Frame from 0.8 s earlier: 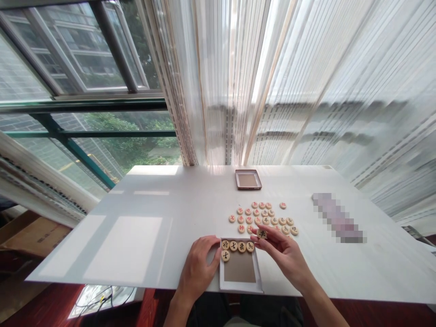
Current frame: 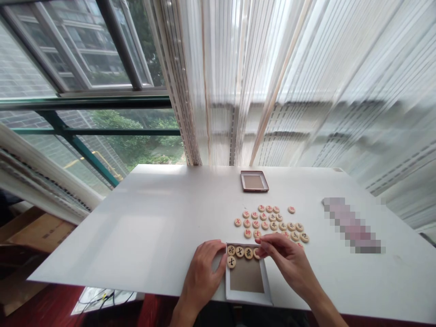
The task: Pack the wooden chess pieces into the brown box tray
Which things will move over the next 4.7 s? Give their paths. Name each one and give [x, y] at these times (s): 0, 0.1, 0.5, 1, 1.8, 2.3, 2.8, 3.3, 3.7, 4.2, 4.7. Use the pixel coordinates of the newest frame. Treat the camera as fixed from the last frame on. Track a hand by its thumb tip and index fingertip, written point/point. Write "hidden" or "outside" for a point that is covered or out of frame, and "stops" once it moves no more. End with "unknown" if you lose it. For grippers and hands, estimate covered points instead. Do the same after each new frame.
round wooden chess piece with black character: [260, 242] [260, 241] [251, 249] [246, 262] [242, 268] [240, 266] stops
round wooden chess piece with black character: [288, 245] [288, 245] [288, 245] [288, 245] [288, 245] [288, 245] [288, 245] [288, 245] [288, 245] [287, 247] [284, 260]
right hand: [264, 244]/[260, 241] [265, 241]/[260, 238] [254, 250]/[249, 246] [245, 262]/[240, 264] [245, 265]/[241, 270] [247, 263]/[242, 269] [244, 285]/[235, 273] [243, 287]/[235, 269] [262, 275]/[251, 261] [292, 266]/[285, 248] [286, 269]/[282, 259]

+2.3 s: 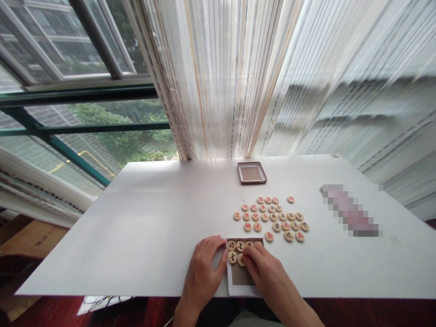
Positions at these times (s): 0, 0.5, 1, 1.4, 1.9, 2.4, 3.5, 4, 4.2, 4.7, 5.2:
round wooden chess piece with black character: [289, 236] [289, 236] [289, 236] [289, 236] [288, 237] [285, 250] [278, 248] stops
right hand: [248, 256]/[244, 262] [246, 279]/[236, 268] [245, 280]/[236, 264] [264, 268]/[253, 255] [293, 255]/[286, 239] [288, 258]/[283, 250] [279, 252]/[272, 240] [278, 253]/[278, 248] [279, 250]/[279, 250] [284, 247]/[276, 243] [279, 252]/[275, 245]

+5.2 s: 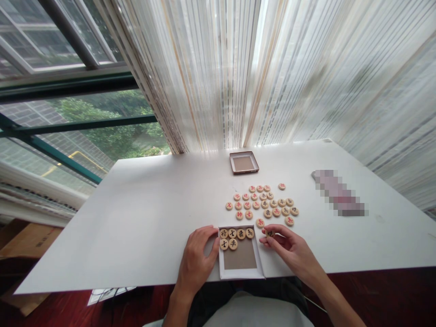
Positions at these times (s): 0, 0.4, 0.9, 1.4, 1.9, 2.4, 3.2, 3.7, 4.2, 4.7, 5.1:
left hand: [217, 239]/[219, 231] [217, 239]/[219, 231] [217, 239]/[219, 231] [222, 239]/[224, 229] [242, 238]/[248, 230] [249, 237]/[252, 229] [247, 234]/[248, 222] [217, 229]/[219, 224] [217, 231]/[219, 226] stops

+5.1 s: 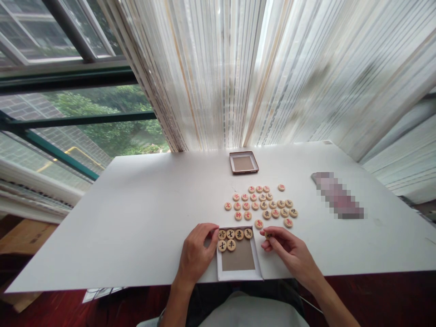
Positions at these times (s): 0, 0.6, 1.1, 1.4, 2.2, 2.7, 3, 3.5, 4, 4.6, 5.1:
round wooden chess piece with black character: [268, 236] [263, 236] [268, 236] [269, 236] [254, 242] [254, 241] [251, 246] [244, 245] [241, 245] stops
right hand: [270, 237]/[264, 231] [268, 239]/[262, 236] [270, 237]/[263, 231] [268, 240]/[263, 232] [257, 246]/[253, 243] [253, 246]/[249, 238] [253, 247]/[248, 248] [249, 249]/[242, 248] [242, 248]/[238, 247] stops

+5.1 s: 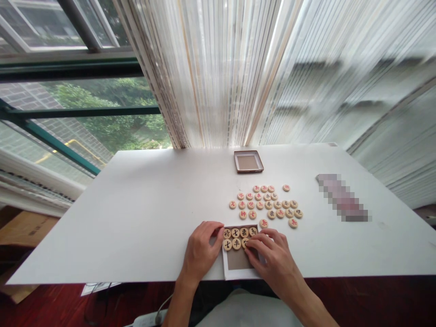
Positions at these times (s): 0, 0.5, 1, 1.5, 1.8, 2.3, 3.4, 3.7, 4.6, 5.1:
round wooden chess piece with black character: [294, 204] [294, 204] [294, 204] [294, 204] [294, 204] [294, 204] [313, 223] [298, 224] [274, 227] [275, 230]
right hand: [250, 247]/[246, 245] [259, 243]/[254, 240] [300, 227]/[298, 219] [313, 216]/[310, 207] [315, 216]/[306, 206] [313, 218]/[294, 203] [313, 228]/[313, 218] [298, 228]/[294, 215] [274, 234]/[270, 222] [275, 235]/[271, 224]

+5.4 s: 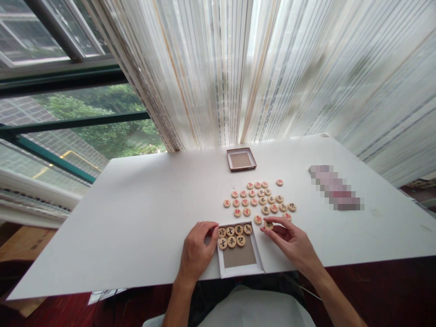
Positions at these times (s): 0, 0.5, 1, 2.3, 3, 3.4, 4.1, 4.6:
round wooden chess piece with black character: [268, 225] [269, 226] [268, 226] [253, 244] [249, 243] [243, 240] [245, 240] [252, 244]
left hand: [216, 229]/[219, 227] [216, 229]/[219, 226] [215, 227]/[217, 224] [252, 250]/[255, 238] [249, 250]/[250, 236] [242, 247]/[243, 237] [243, 244]/[244, 239] [250, 247]/[256, 243]
right hand: [267, 231]/[265, 220] [267, 232]/[265, 221] [267, 233]/[265, 222] [257, 251]/[252, 240] [257, 249]/[251, 237] [259, 244]/[252, 236] [270, 233]/[265, 229] [269, 234]/[264, 230]

